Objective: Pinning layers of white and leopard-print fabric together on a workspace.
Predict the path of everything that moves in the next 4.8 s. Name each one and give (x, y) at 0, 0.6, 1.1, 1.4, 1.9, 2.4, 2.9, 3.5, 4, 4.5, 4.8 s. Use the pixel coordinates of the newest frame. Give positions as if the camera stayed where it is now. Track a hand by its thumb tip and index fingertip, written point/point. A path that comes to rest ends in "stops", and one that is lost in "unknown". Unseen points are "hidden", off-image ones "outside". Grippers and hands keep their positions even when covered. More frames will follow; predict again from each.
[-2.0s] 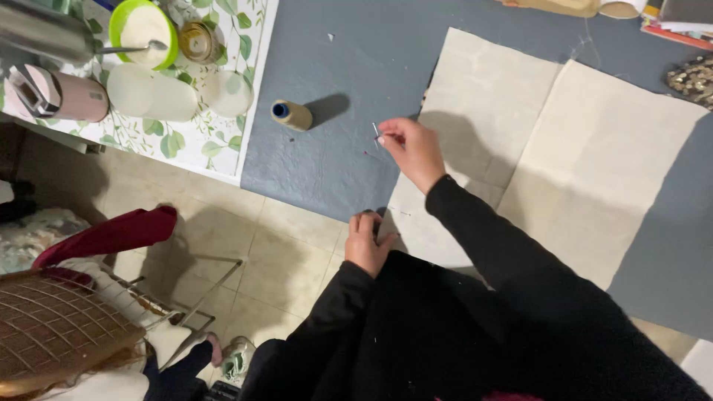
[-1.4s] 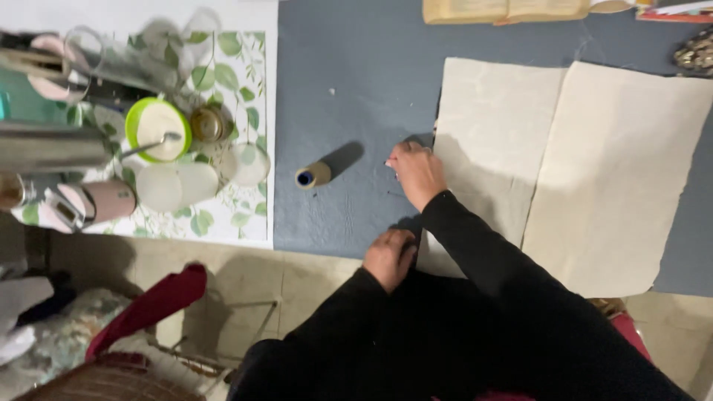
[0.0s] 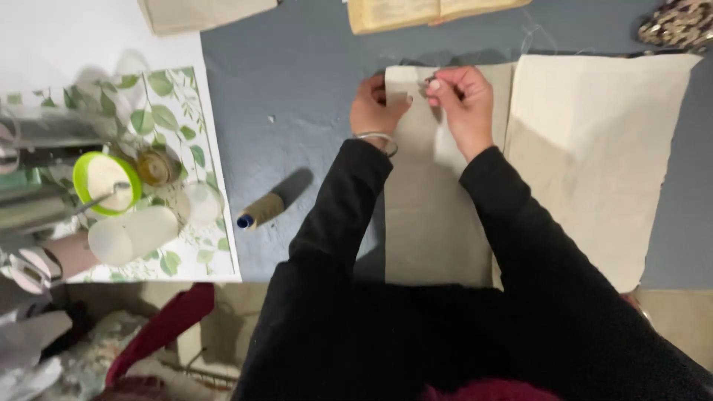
white and leopard-print layered fabric: (510, 173) (509, 172) (512, 170) (513, 169) (512, 174) (505, 175) (506, 160) (505, 159) (514, 155) (513, 159) (511, 152)
small-headed sewing pin: (424, 84) (425, 83) (415, 83) (413, 85) (414, 88) (398, 96) (391, 91) stops
pink-headed sewing pin: hidden hidden hidden hidden hidden hidden hidden (345, 197) (341, 192) (414, 170) (411, 167)
left hand: (405, 99)/(382, 82) (402, 91)/(398, 79) (405, 92)/(402, 88) (408, 94)/(405, 91) (400, 96)/(403, 95) (383, 101)/(389, 96) (395, 185)/(385, 174) (386, 193)/(382, 177) (395, 197)/(388, 184) (404, 178)/(398, 169) (401, 178)/(399, 171)
right hand: (435, 82)/(438, 79) (435, 83)/(439, 84) (423, 87)/(431, 92) (421, 88)/(427, 90) (423, 91)/(425, 90) (405, 101)/(415, 79) (417, 178)/(412, 154) (384, 192)/(381, 175) (333, 197)/(340, 195) (416, 176)/(418, 171) (414, 176)/(418, 172)

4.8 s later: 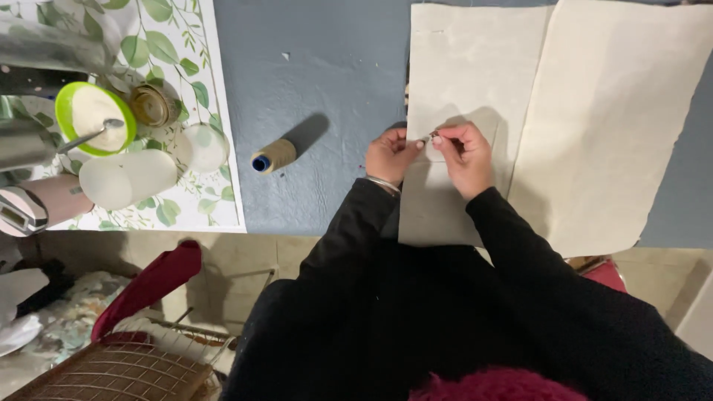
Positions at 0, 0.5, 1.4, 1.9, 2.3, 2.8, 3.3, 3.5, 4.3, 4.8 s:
white and leopard-print layered fabric: (526, 125) (526, 128) (517, 132) (529, 137) (529, 137) (529, 137) (529, 137) (518, 150) (507, 172) (507, 178)
pink-headed sewing pin: (429, 136) (425, 142) (416, 147) (436, 135) (436, 135) (436, 135) (436, 135) (436, 135) hidden hidden
pink-headed sewing pin: (366, 170) (366, 170) (366, 170) (366, 170) (366, 177) (522, 169) (701, 160) (593, 222) (523, 240) (526, 240)
left hand: (420, 146)/(419, 139) (415, 144)/(411, 134) (400, 150)/(403, 145) (413, 257)/(426, 240) (409, 265)/(424, 247) (454, 276)/(460, 259) (526, 301)/(515, 282) (541, 271)/(511, 250) (508, 255)/(499, 257) (491, 258)/(486, 254)
right hand: (438, 141)/(443, 138) (435, 141)/(436, 136) (423, 149)/(423, 136) (377, 176)/(376, 162) (371, 181)/(376, 179) (703, 216)/(705, 211) outside (615, 241)/(616, 225) (540, 257)/(538, 252) (540, 254)/(538, 247)

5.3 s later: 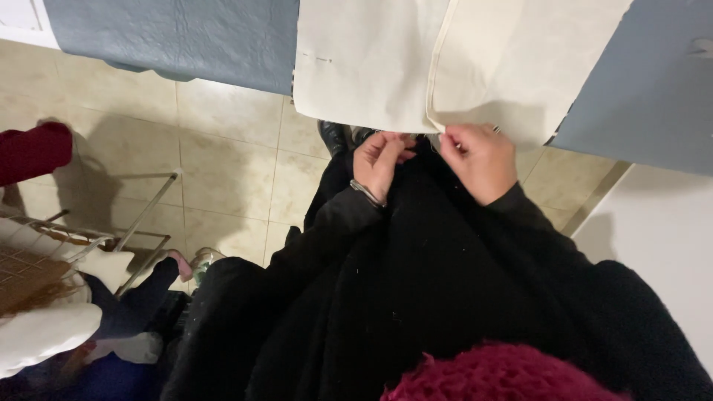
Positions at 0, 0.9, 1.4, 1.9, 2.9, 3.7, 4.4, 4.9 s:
white and leopard-print layered fabric: (440, 45) (437, 42) (442, 20) (442, 27) (440, 35) (443, 39) outside outside
pink-headed sewing pin: hidden hidden hidden (431, 102) (426, 105) (427, 107) outside outside
left hand: (400, 141)/(408, 139) (412, 128)/(404, 130) (420, 126)/(417, 118) (417, 124)/(418, 132) (419, 129)/(418, 123) (419, 136)/(425, 130) (412, 138)/(416, 131) (424, 137)/(418, 124)
right hand: (442, 136)/(448, 131) (443, 128)/(446, 120) (440, 145)/(428, 128) (441, 105)/(436, 99) (435, 105)/(436, 99) (436, 106)/(436, 102) (595, 34)/(631, 17) (634, 24)/(634, 19)

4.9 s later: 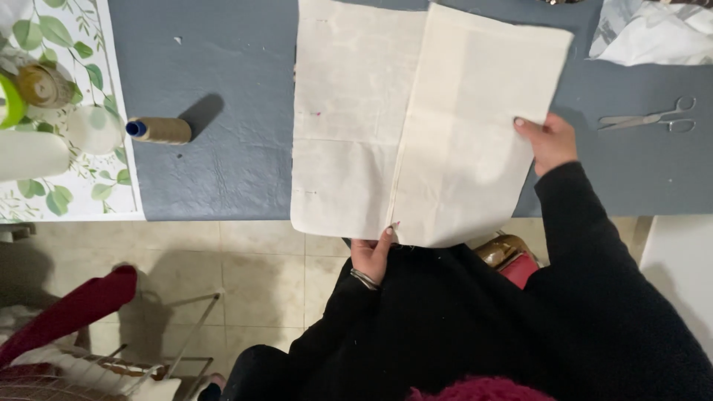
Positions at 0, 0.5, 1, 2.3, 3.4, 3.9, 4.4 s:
white and leopard-print layered fabric: (412, 120) (380, 124) (346, 106) (340, 107) (334, 106) stops
left hand: (390, 231)/(384, 221) (286, 168)/(269, 145) (242, 137)/(218, 126) (254, 212)/(233, 206) (457, 146)/(456, 106) stops
right hand: (517, 123)/(520, 117) (450, 214)/(451, 209) (479, 172)/(492, 157) (453, 136)/(468, 119) (459, 169)/(472, 149) outside outside

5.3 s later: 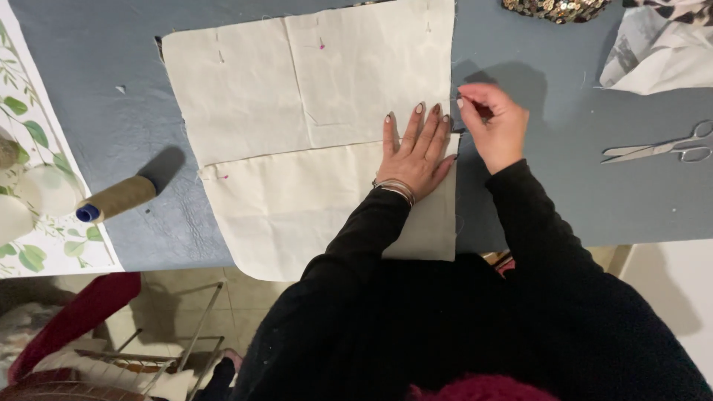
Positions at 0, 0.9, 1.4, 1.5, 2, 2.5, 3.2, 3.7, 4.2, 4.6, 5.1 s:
thin silver sewing pin: (458, 94) (451, 106) (448, 108) (448, 106) (445, 108) (441, 107) hidden hidden hidden hidden hidden
left hand: (452, 161)/(444, 119) (450, 161)/(444, 117) (449, 163)/(443, 119) (450, 162)/(444, 119) (449, 160)/(441, 117) (446, 155)/(436, 116) (445, 157)/(436, 114) (446, 162)/(436, 115) (441, 157)/(434, 117) (442, 175)/(439, 132) (456, 195)/(441, 136)
right hand: (465, 98)/(471, 92) (465, 110)/(458, 105) (461, 107)/(456, 104) (460, 105)/(456, 102) (456, 106)/(455, 106) (452, 106)/(450, 102) (437, 85)/(446, 81) (444, 80)/(467, 50) (447, 137)/(464, 126) (453, 127)/(470, 115) (464, 127)/(478, 121)

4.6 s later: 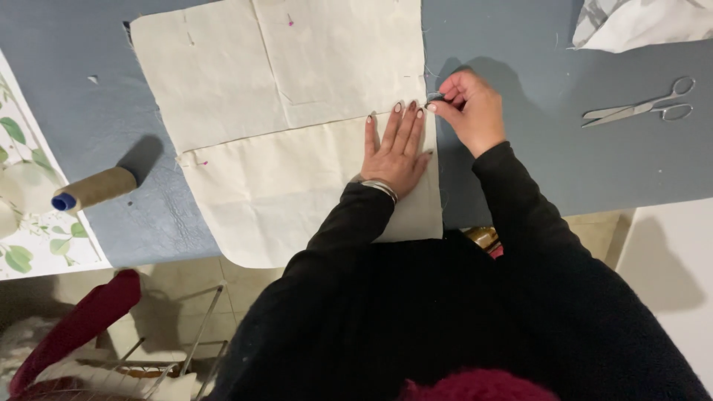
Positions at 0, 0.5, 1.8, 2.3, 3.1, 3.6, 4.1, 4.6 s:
white and leopard-print layered fabric: (296, 127) (296, 127) (296, 127) (296, 127) (296, 127) (296, 127) (296, 127) (306, 208)
thin silver sewing pin: hidden hidden hidden (486, 124) (481, 204) (432, 220) (444, 220) (413, 222)
left hand: (427, 155)/(418, 111) (440, 172)/(419, 115) (440, 183)/(428, 126) (443, 186)/(424, 134) (420, 236)/(426, 220) (419, 239)/(425, 226) (425, 261)/(429, 245) (394, 235)/(393, 224)
right hand: (431, 105)/(446, 91) (445, 107)/(457, 99) outside (487, 130)/(496, 134) (486, 205)/(487, 205) (443, 221)/(438, 220) (449, 221)/(450, 219) (419, 225)/(418, 220)

